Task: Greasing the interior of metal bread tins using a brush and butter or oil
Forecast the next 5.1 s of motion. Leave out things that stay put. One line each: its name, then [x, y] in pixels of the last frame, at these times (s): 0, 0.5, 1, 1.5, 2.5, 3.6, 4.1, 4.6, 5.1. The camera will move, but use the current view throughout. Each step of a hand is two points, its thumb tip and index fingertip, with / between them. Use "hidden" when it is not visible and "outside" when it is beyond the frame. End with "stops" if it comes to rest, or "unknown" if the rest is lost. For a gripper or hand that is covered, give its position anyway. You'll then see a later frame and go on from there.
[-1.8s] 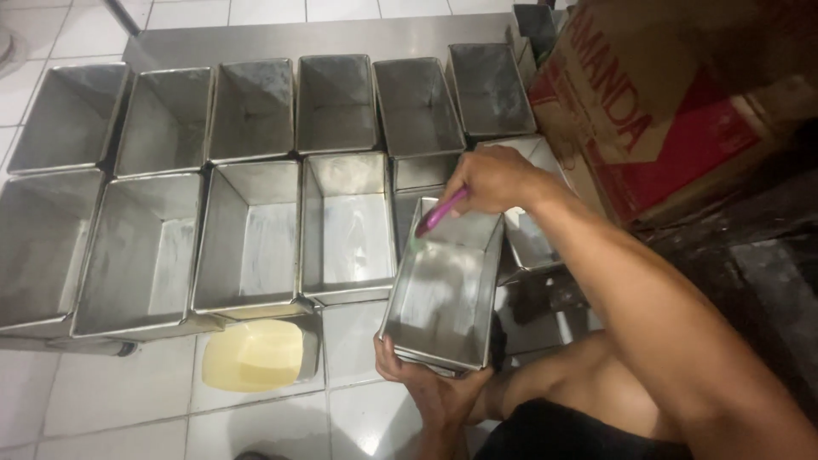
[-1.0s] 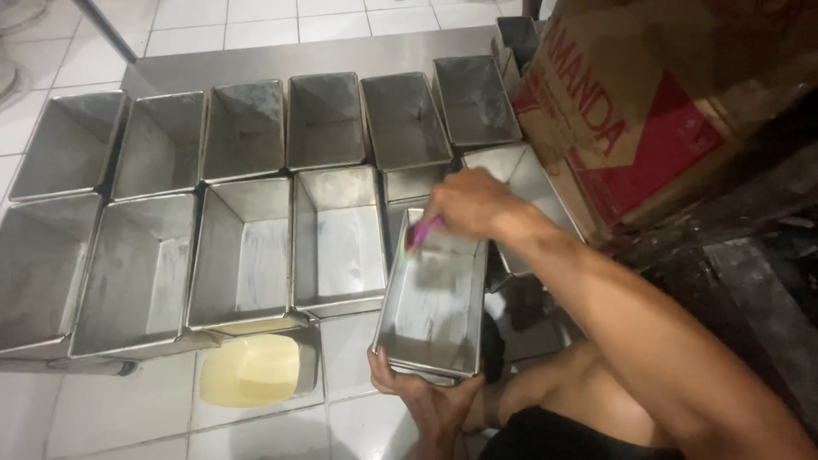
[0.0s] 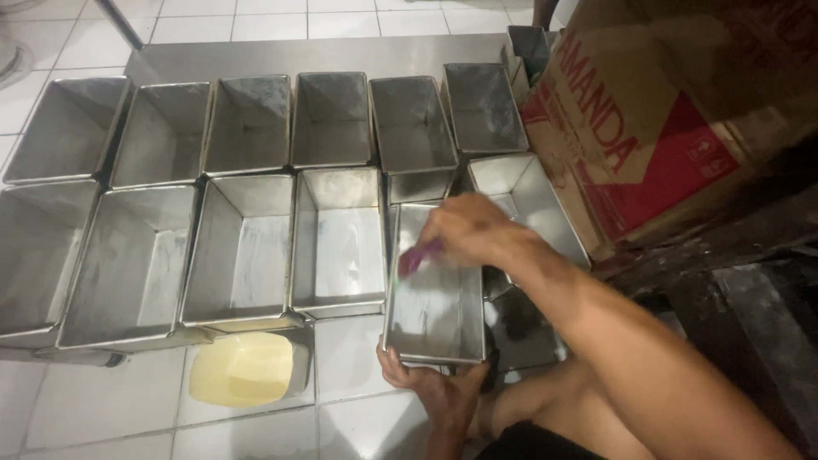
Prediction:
purple pastry brush with green bristles: [417, 257] [417, 212] [471, 115] [519, 87] [406, 178] [358, 263] [378, 269] [344, 294] [386, 259]
metal bread tin: [436, 287] [432, 271] [438, 277] stops
metal bread tin: [527, 211] [527, 211] [527, 211] [541, 221] [323, 299] [24, 389] [102, 372] [124, 354] [80, 375]
left hand: [480, 358]/[396, 345] [482, 333]/[390, 333] [499, 306]/[397, 319] [549, 283]/[542, 280] [301, 328]/[314, 312] [372, 367]/[274, 322] [379, 368]/[317, 326] [372, 366]/[318, 319] [375, 369]/[317, 336]
right hand: [423, 250]/[430, 254] [444, 222]/[426, 224] [491, 149]/[493, 130] [526, 129]/[539, 104] [449, 181]/[440, 163] [391, 255]/[411, 254] [403, 273]/[423, 267] [379, 287]/[392, 298] [413, 255]/[429, 257]

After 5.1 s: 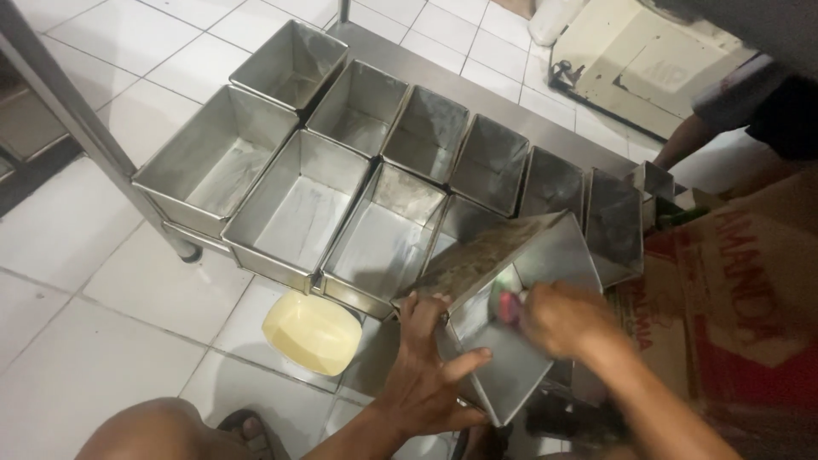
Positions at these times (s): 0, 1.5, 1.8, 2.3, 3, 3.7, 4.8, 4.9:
purple pastry brush with green bristles: [509, 305] [601, 244] [546, 282] [568, 242] [534, 300] [534, 299] [485, 367] [528, 400]
left hand: [496, 403]/[487, 350] [485, 398]/[473, 342] [495, 410]/[483, 348] [483, 408]/[476, 341] [448, 402]/[462, 365] [434, 396]/[462, 367] [443, 382]/[467, 373] [435, 375]/[467, 373]
right hand: [541, 314]/[550, 321] [643, 281]/[638, 265] [570, 291]/[584, 303] [603, 271]/[589, 254] [580, 327]/[583, 318] [565, 324]/[558, 304] [532, 366]/[530, 377] [557, 411]/[547, 413]

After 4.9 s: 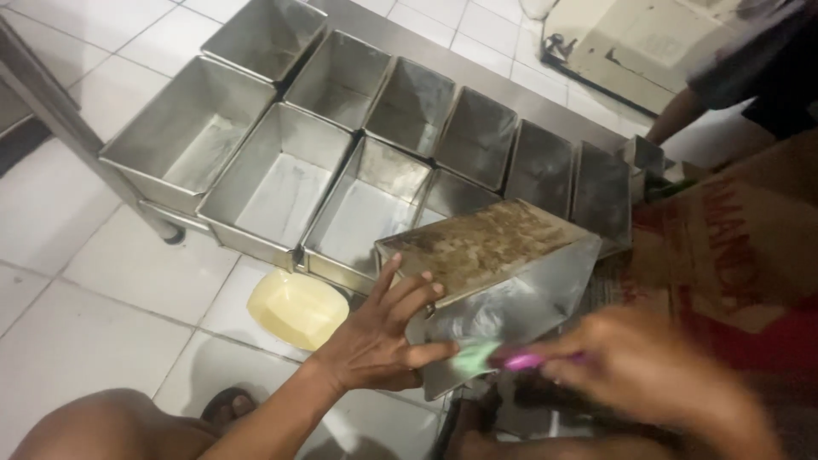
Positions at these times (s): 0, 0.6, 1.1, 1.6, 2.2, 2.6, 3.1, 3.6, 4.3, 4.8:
purple pastry brush with green bristles: [514, 360] [455, 329] [537, 346] [442, 319] [431, 308] [413, 280] [460, 222] [472, 234] [480, 240] [483, 225]
metal bread tin: [492, 289] [491, 276] [487, 278] [487, 273] [480, 259] [477, 259] [454, 271] [471, 279] [466, 287] [537, 310]
left hand: [423, 342]/[451, 336] [436, 346]/[452, 331] [425, 355]/[448, 325] [443, 354]/[437, 315] [434, 352]/[411, 279] [438, 361]/[388, 256] [437, 352]/[351, 233] [443, 359]/[372, 236] [443, 364]/[369, 230] [500, 380]/[427, 225]
right hand: [542, 369]/[533, 371] [484, 342]/[493, 335] [578, 384]/[642, 420] [471, 320]/[484, 342] [470, 327]/[473, 336] [431, 296]/[434, 307] [491, 232]/[473, 219] [511, 240]/[484, 235] [515, 232]/[504, 239] [533, 236]/[520, 231]

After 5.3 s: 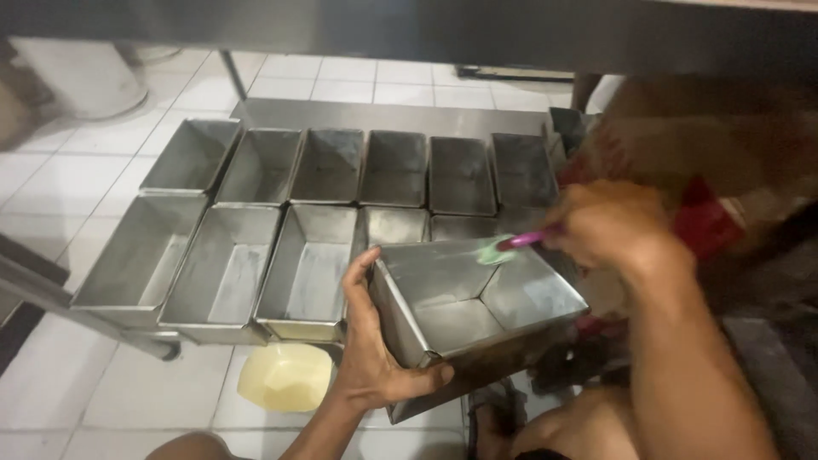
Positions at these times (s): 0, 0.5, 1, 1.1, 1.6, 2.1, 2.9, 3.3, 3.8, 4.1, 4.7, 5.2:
purple pastry brush with green bristles: [518, 241] [586, 180] [570, 148] [564, 150] [516, 173] [491, 206] [312, 385] [327, 385] stops
metal bread tin: [463, 230] [463, 230] [463, 230] [463, 230] [463, 230] [463, 230] [463, 230] [463, 230] [463, 230] [463, 230] [503, 225] [496, 163]
metal bread tin: [473, 316] [516, 296] [558, 267] [558, 263] [549, 267] [555, 270] [555, 270] [555, 270] [555, 270] [555, 270] [573, 218] [564, 171]
metal bread tin: [394, 230] [394, 230] [394, 230] [394, 230] [394, 230] [394, 230] [394, 230] [394, 230] [394, 230] [394, 230] [420, 221] [421, 166]
metal bread tin: [395, 169] [395, 169] [395, 169] [395, 169] [395, 169] [395, 169] [395, 169] [395, 169] [395, 169] [395, 169] [417, 121] [425, 115]
metal bread tin: [461, 176] [461, 176] [461, 176] [461, 176] [461, 176] [461, 176] [461, 176] [461, 176] [461, 176] [461, 176] [486, 130] [489, 124]
metal bread tin: [524, 170] [524, 170] [524, 170] [524, 170] [524, 170] [524, 170] [524, 170] [524, 170] [524, 170] [524, 170] [552, 122] [548, 118]
left hand: [449, 370]/[374, 248] [526, 333]/[445, 227] [617, 321]/[534, 251] [613, 319]/[541, 256] [621, 307]/[551, 277] [525, 329]/[520, 315] [311, 430]/[272, 434] [271, 407]/[239, 412] [424, 345]/[340, 301] [469, 347]/[437, 288] [493, 292]/[456, 227] [491, 217]/[462, 156]
right hand: [575, 245]/[561, 240] [623, 213]/[614, 206] [614, 180]/[609, 164] [609, 187]/[606, 168] [561, 209]/[556, 185] [531, 246]/[525, 223] [328, 394]/[301, 396] [341, 422]/[330, 380] [505, 329]/[571, 304] [495, 342]/[551, 292] [511, 296]/[544, 244] [504, 225]/[538, 210]

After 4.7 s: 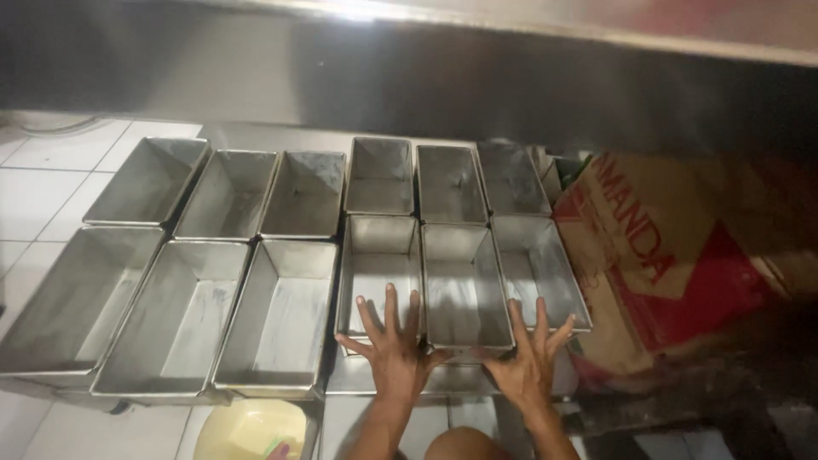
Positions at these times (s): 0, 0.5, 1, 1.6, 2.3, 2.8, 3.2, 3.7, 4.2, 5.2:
metal bread tin: [465, 289] [458, 221] [436, 253] stops
metal bread tin: [538, 273] [528, 220] [498, 248] stops
metal bread tin: [381, 281] [382, 220] [372, 251] stops
metal bread tin: [280, 316] [280, 316] [280, 316] [301, 297] [324, 246] [288, 259] stops
metal bread tin: [175, 319] [175, 319] [175, 319] [216, 287] [240, 249] [214, 258] stops
metal bread tin: [77, 307] [77, 307] [77, 307] [123, 275] [139, 254] stops
metal bread tin: [148, 181] [148, 181] [148, 181] [170, 179] [178, 164] stops
metal bread tin: [226, 194] [226, 194] [226, 194] [252, 190] [242, 166] stops
metal bread tin: [304, 194] [304, 194] [304, 194] [292, 199] [285, 181] stops
metal bread tin: [450, 184] [438, 181] [428, 178] stops
metal bread tin: [513, 179] [488, 176] [463, 174] stops
metal bread tin: hidden hidden hidden hidden outside outside outside outside outside [430, 366]
metal bread tin: hidden hidden hidden hidden hidden outside outside outside outside [509, 369]
left hand: [459, 356]/[417, 291] [456, 275]/[422, 218] [188, 324]/[121, 319] [174, 306]/[110, 308] [198, 354]/[177, 319] outside outside outside outside [437, 449]/[445, 438]
right hand: [479, 358]/[510, 303] [470, 281]/[504, 264] [276, 404]/[261, 347] [239, 363]/[183, 353] [253, 341]/[221, 316] outside outside outside outside [515, 439]/[513, 441]

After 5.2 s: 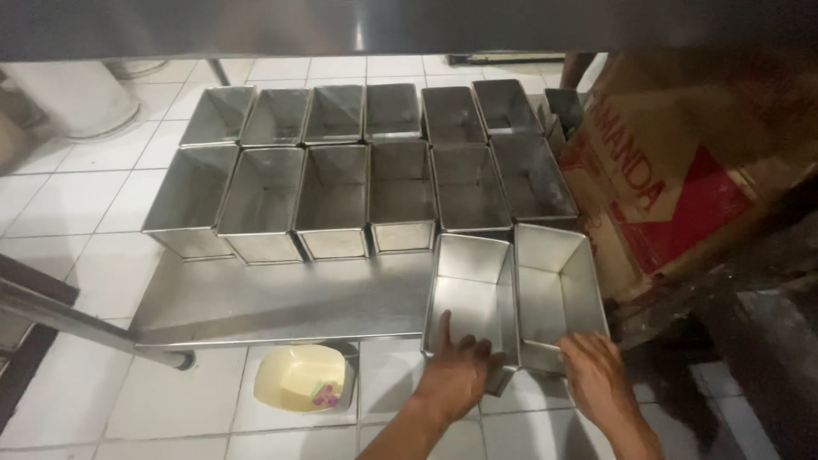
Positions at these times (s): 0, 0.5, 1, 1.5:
metal bread tin: [472, 302] [475, 295] [470, 285] [486, 283]
metal bread tin: [559, 294] [556, 273] [550, 268] [564, 273]
left hand: [489, 370]/[496, 361] [489, 360]/[511, 352] [506, 340]/[507, 341] [430, 330]/[422, 300]
right hand: [566, 361]/[565, 362] [573, 360]/[549, 333] [569, 348]/[555, 323] [470, 338]/[470, 308]

